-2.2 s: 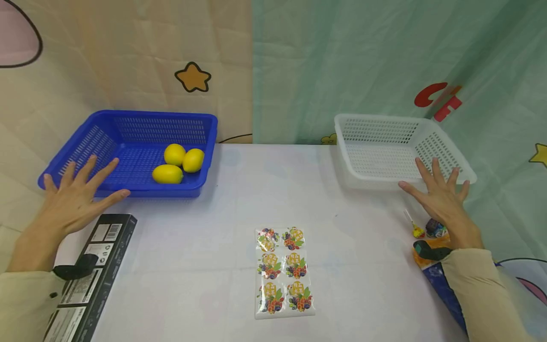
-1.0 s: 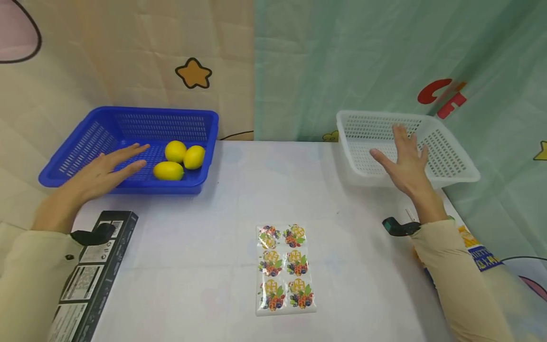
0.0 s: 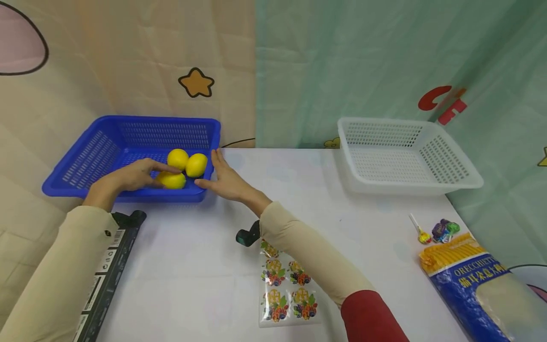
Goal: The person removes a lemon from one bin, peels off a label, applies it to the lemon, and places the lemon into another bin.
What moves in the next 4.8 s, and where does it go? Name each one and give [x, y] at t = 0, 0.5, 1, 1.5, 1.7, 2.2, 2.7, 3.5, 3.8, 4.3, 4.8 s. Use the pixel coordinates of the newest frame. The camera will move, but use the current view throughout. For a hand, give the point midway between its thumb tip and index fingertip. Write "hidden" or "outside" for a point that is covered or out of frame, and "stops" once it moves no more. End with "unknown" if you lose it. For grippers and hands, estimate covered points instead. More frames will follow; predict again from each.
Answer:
yellow lemon: [173, 180] [169, 183] [155, 168] [170, 153] [187, 155] [244, 166] [276, 177] [279, 187] stops
sheet of fruit stickers: [288, 282] [288, 282] [288, 282] [288, 282] [288, 282] [288, 282] [288, 282] [288, 282] [288, 282] [291, 259] [298, 232]
colorful fruit sticker: [269, 249] [269, 249] [269, 249] [269, 249] [269, 249] [269, 249] [269, 249] [269, 249] [269, 249] [277, 228] [284, 209]
colorful fruit sticker: [296, 244] [296, 244] [296, 244] [296, 244] [296, 244] [296, 244] [296, 244] [296, 244] [296, 244] [303, 228] [313, 213]
left hand: [170, 180] [167, 184] [154, 167] [166, 153] [184, 153] [243, 164] [272, 176] [274, 185] [275, 184] [274, 203] [281, 205]
right hand: [203, 162] [201, 165] [200, 165] [203, 165] [212, 162] [245, 163] [275, 176] [289, 197] [292, 240] [301, 228] [306, 218]

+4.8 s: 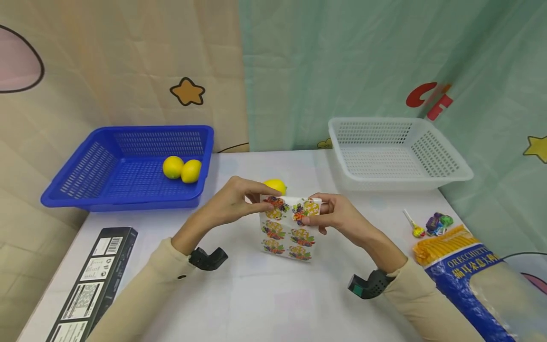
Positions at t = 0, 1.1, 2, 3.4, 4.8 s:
sheet of fruit stickers: [288, 228] [283, 284] stops
colorful fruit sticker: [275, 207] [271, 187] [271, 188] [275, 192] [275, 195]
colorful fruit sticker: [305, 211] [291, 248] stops
left hand: [274, 205] [260, 183] [262, 185] [267, 182] [276, 196]
right hand: [300, 216] [289, 238] [260, 190] [265, 194] [268, 200]

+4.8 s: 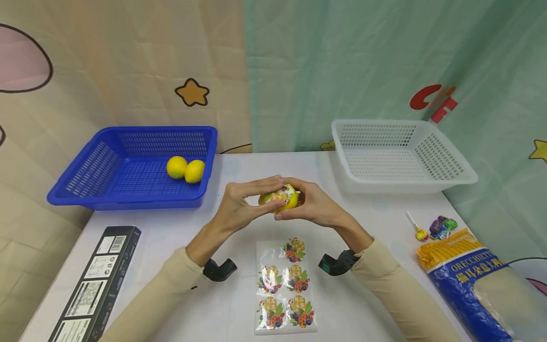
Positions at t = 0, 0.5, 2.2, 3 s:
yellow lemon: [280, 198] [290, 190] [374, 165] hidden
colorful fruit sticker: [279, 196] [289, 188] [378, 165] hidden
left hand: [279, 197] [292, 188] [383, 164] [369, 174]
right hand: [271, 201] [285, 194] [461, 169] [460, 168]

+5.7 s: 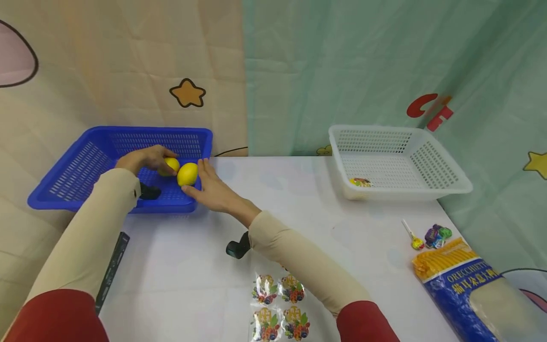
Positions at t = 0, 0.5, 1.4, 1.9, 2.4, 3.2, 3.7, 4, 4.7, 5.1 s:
yellow lemon: [170, 166] [160, 163] [175, 191] [167, 191] [170, 145] [264, 172] [276, 192] [275, 194] [271, 204] [272, 206]
sheet of fruit stickers: [280, 297] [280, 297] [280, 297] [280, 297] [280, 297] [280, 297] [280, 297] [280, 297] [281, 293] [282, 278]
colorful fruit sticker: [289, 258] [289, 258] [289, 258] [289, 258] [289, 258] [289, 258] [289, 258] [289, 258] [289, 255] [292, 242]
left hand: [172, 165] [159, 159] [168, 191] [167, 186] [164, 142] [257, 166] [270, 186] stops
right hand: [190, 173] [188, 177] [187, 177] [187, 177] [191, 175] [262, 168] [273, 190] [277, 192] [291, 257] [295, 243]

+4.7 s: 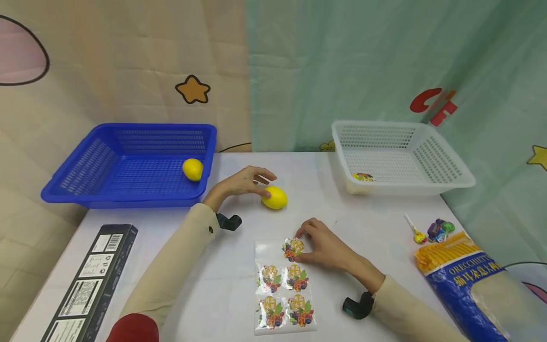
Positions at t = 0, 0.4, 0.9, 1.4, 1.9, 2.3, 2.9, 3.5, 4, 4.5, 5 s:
yellow lemon: [274, 198] [275, 199] [275, 199] [275, 199] [275, 199] [275, 199] [285, 189] [291, 191] [292, 193] [297, 189] [296, 196]
sheet of fruit stickers: [284, 284] [285, 270] [281, 247] [275, 252] [281, 290] stops
colorful fruit sticker: [292, 249] [295, 236] [292, 214] [290, 213] [291, 199] [292, 198] [289, 192] [288, 188] [288, 190] [294, 186] [293, 189]
left hand: [270, 187] [272, 183] [292, 207] [290, 204] [285, 192] [285, 191] [279, 188] [278, 182] [280, 181] [290, 200] [289, 199]
right hand: [294, 250] [297, 237] [295, 214] [293, 225] [290, 235] [279, 203] [278, 191] [279, 190] [281, 191] [284, 197] [283, 202]

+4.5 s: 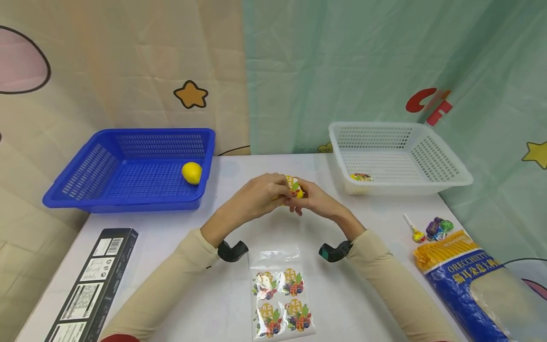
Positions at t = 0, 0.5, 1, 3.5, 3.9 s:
yellow lemon: [291, 188] [289, 194] [289, 194] [364, 156] hidden
colorful fruit sticker: [292, 187] [291, 190] [291, 193] [365, 156] hidden
left hand: [288, 201] [287, 200] [287, 195] [366, 159] unknown
right hand: [283, 198] [281, 203] [280, 197] [453, 180] unknown

